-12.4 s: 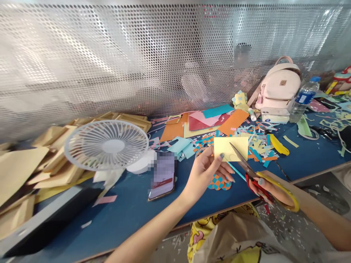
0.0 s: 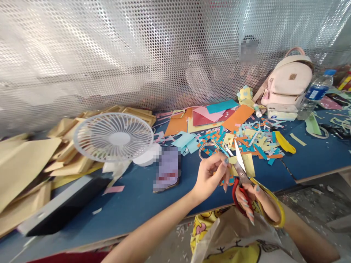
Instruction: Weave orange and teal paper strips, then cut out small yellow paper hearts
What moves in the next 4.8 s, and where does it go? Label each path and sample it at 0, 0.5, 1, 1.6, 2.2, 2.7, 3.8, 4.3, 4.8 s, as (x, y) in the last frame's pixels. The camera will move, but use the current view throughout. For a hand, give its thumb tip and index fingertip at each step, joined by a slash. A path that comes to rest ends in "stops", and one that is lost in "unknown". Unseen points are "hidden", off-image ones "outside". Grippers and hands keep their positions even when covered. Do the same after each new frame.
pale yellow paper sheet: (244, 164) (244, 167) (242, 169) (240, 170) (238, 171) (236, 170) (232, 164) stops
left hand: (227, 160)/(227, 170) (227, 161)/(227, 173) (227, 160)/(225, 174) (225, 158)/(222, 172) (224, 157)/(220, 171) (224, 156)/(219, 172) (228, 158)/(224, 170) stops
right hand: (253, 183)/(241, 202) (254, 186)/(245, 203) (252, 187)/(245, 205) (250, 187)/(244, 206) (245, 190)/(245, 209) (241, 191)/(245, 206) (242, 187)/(246, 204) stops

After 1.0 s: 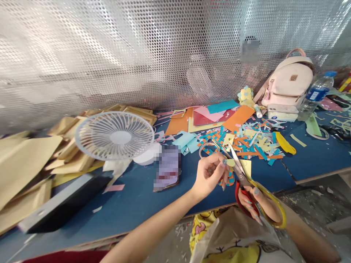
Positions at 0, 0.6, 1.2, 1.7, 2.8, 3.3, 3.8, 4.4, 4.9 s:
scissors with red and yellow handles: (246, 183) (245, 183) (245, 185) (244, 184) (244, 183) (244, 183) (244, 182) (275, 156) (274, 150)
pale yellow paper sheet: (242, 169) (240, 170) (238, 171) (236, 170) (232, 164) (231, 163) stops
small yellow paper heart: hidden (229, 162) (228, 162) (227, 162) (229, 159) (229, 159) (228, 158) (233, 167) (245, 172)
left hand: (227, 160)/(225, 174) (226, 158)/(222, 172) (225, 157)/(220, 171) (225, 156)/(220, 172) (229, 157)/(224, 170) (228, 158)/(223, 170) (228, 158)/(222, 170) (234, 166)/(231, 178) (241, 175)/(242, 184)
right hand: (252, 187)/(245, 205) (250, 187)/(244, 206) (246, 190)/(245, 209) (241, 191)/(245, 206) (242, 187)/(246, 204) (241, 188)/(246, 204) (241, 187)/(247, 204) (248, 173)/(260, 173) (247, 170)/(262, 168)

